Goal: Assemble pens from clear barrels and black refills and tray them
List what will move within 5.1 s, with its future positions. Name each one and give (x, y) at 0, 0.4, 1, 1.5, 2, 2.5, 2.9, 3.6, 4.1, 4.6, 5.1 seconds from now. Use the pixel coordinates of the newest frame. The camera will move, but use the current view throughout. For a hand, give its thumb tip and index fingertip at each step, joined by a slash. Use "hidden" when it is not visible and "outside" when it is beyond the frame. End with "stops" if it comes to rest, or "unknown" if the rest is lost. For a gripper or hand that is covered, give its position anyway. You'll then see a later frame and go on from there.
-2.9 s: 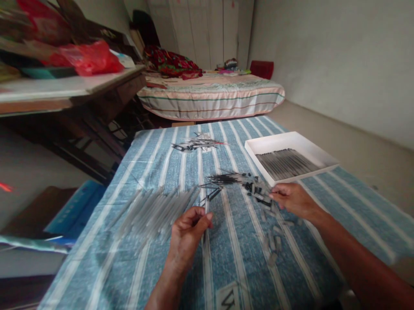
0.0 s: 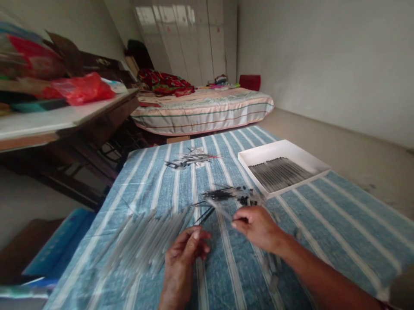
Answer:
clear pen barrel: (223, 213) (265, 175) hidden hidden hidden hidden hidden hidden hidden hidden hidden
clear pen barrel: hidden hidden hidden hidden hidden hidden hidden hidden (192, 236) (206, 246) (201, 240)
black pen refill: hidden hidden hidden hidden hidden hidden hidden hidden (222, 218) (220, 230) hidden
left hand: (201, 231)/(203, 229) (206, 232)/(206, 234) (205, 233)/(204, 235) (201, 233)/(200, 234) (194, 235)/(194, 233) (188, 235)/(188, 232) (185, 241)/(190, 239) (189, 235)/(191, 224) (193, 236)/(195, 224) (211, 249)/(217, 242) (207, 244)/(210, 228)
right hand: (234, 223)/(234, 228) (268, 178)/(268, 179) (266, 180)/(270, 185) (267, 179)/(271, 184) (267, 179)/(272, 186) (269, 176)/(274, 181) (231, 214)/(233, 216) (228, 211)/(228, 212) (238, 215)/(238, 219) (237, 217)/(241, 222) (254, 210)/(256, 213)

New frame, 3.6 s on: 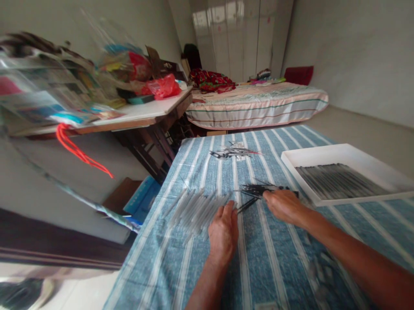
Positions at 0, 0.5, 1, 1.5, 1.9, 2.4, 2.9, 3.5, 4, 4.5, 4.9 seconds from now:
clear pen barrel: hidden (235, 213) (249, 224) (247, 217) (251, 220) (259, 227) (262, 233) (262, 235) stops
black pen refill: hidden (263, 206) (263, 215) hidden hidden hidden hidden hidden hidden hidden hidden
small pen tip: hidden hidden hidden hidden hidden (302, 225) (273, 227) (271, 230) (269, 232) (270, 230) hidden
left hand: (233, 211)/(234, 203) (236, 213)/(237, 204) (254, 228)/(258, 224) (253, 222)/(254, 210) (258, 225)/(259, 214) (264, 232)/(267, 223) (269, 237)/(273, 228) (270, 239)/(276, 240) (270, 240)/(271, 252) stops
right hand: (269, 201)/(268, 202) (281, 207)/(280, 210) (282, 207)/(286, 213) (302, 206)/(302, 210) (313, 222)/(312, 225) (302, 228)/(304, 234) (277, 230)/(274, 232) (275, 232)/(271, 235) (272, 232)/(269, 239) (270, 236)/(268, 234) (268, 232)/(279, 245)

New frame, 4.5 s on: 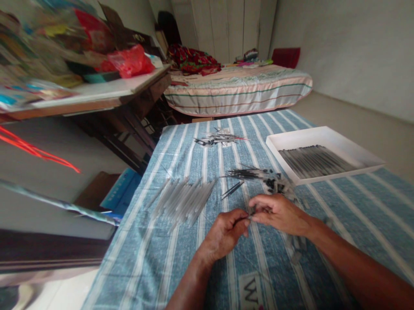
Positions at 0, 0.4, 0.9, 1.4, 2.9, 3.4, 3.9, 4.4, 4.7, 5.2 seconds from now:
clear pen barrel: (245, 219) (245, 220) (245, 220) (244, 218) (232, 211) (233, 211) (235, 213) (231, 209) stops
left hand: (251, 222)/(251, 233) (251, 222)/(250, 235) (250, 223)/(252, 234) (249, 222)/(250, 234) (233, 202)/(232, 202) (236, 204)/(234, 206) (237, 203)/(235, 206) (228, 199)/(227, 203) stops
right hand: (251, 218)/(250, 216) (250, 215)/(260, 225) (249, 215)/(259, 225) (248, 216)/(259, 226) (291, 205)/(293, 212) (291, 200)/(290, 204) (288, 206)/(287, 209) (264, 228)/(264, 234) (261, 228)/(262, 234) (259, 226)/(260, 231)

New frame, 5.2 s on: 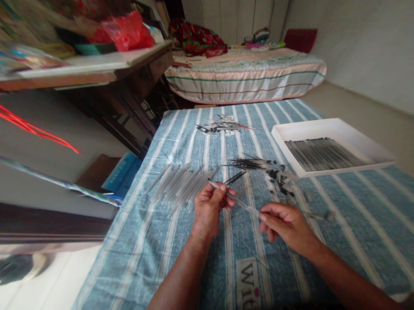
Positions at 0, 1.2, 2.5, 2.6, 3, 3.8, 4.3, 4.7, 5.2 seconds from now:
clear pen barrel: (231, 196) (232, 197) (300, 151) (300, 151) hidden hidden hidden hidden hidden
translucent pen cap: (257, 214) (247, 209) hidden hidden hidden hidden hidden hidden hidden
left hand: (227, 187)/(227, 190) (230, 188)/(229, 193) (236, 186)/(234, 191) (237, 186)/(234, 190) (238, 187)/(236, 192) (236, 188)/(235, 192) (237, 189)/(236, 193) (224, 188)/(222, 188) (209, 187)/(208, 185)
right hand: (259, 215)/(259, 220) (249, 214)/(253, 224) (303, 154)/(304, 157) (304, 154)/(304, 158) (302, 154)/(303, 159) (300, 152)/(307, 161) (300, 152)/(307, 161) (301, 152)/(309, 162) (307, 155)/(319, 166)

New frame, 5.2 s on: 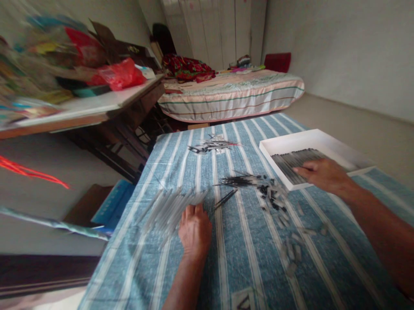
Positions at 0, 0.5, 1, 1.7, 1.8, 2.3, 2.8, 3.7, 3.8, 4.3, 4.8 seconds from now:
clear pen barrel: hidden hidden hidden (219, 196) (217, 194) (196, 198) (205, 203) (217, 207) (219, 208) (228, 206) (230, 193)
left hand: (202, 212)/(202, 208) (201, 205)/(199, 208) (201, 202)/(201, 202) (224, 197)/(225, 195) (224, 196)/(225, 193) (201, 194)/(205, 194) (210, 201)/(214, 207) (225, 208)/(230, 204) (226, 208)/(232, 207) (230, 208)/(234, 204) (226, 204)/(232, 198)
right hand: (294, 169)/(306, 179) (317, 195)/(323, 204) (327, 232)/(322, 233) (282, 205)/(282, 210) (277, 207)/(278, 211) (232, 199)/(232, 202) (234, 195)/(235, 198) (236, 196)/(237, 199) (236, 197)/(236, 200) (237, 196)/(240, 197) (241, 196)/(242, 197)

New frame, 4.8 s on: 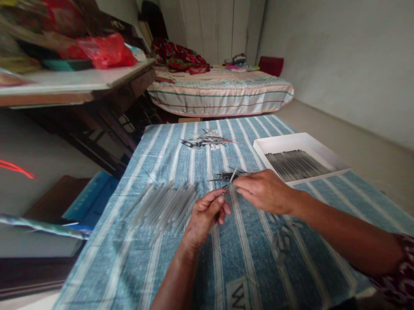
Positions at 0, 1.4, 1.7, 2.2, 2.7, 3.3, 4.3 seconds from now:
clear pen barrel: (228, 188) (232, 203) (240, 207) (245, 213) (231, 204) (231, 204) (236, 211)
left hand: (224, 198)/(229, 193) (245, 207)/(242, 207) (248, 211)/(250, 220) (250, 219)/(251, 228) (236, 205)/(239, 215) (236, 208)/(240, 217) (243, 212)/(240, 229)
right hand: (239, 191)/(239, 192) (263, 216)/(265, 221) (265, 208)/(263, 210) (257, 205)/(254, 208) (249, 202)/(251, 206) (244, 193)/(241, 192) (241, 205)/(241, 206)

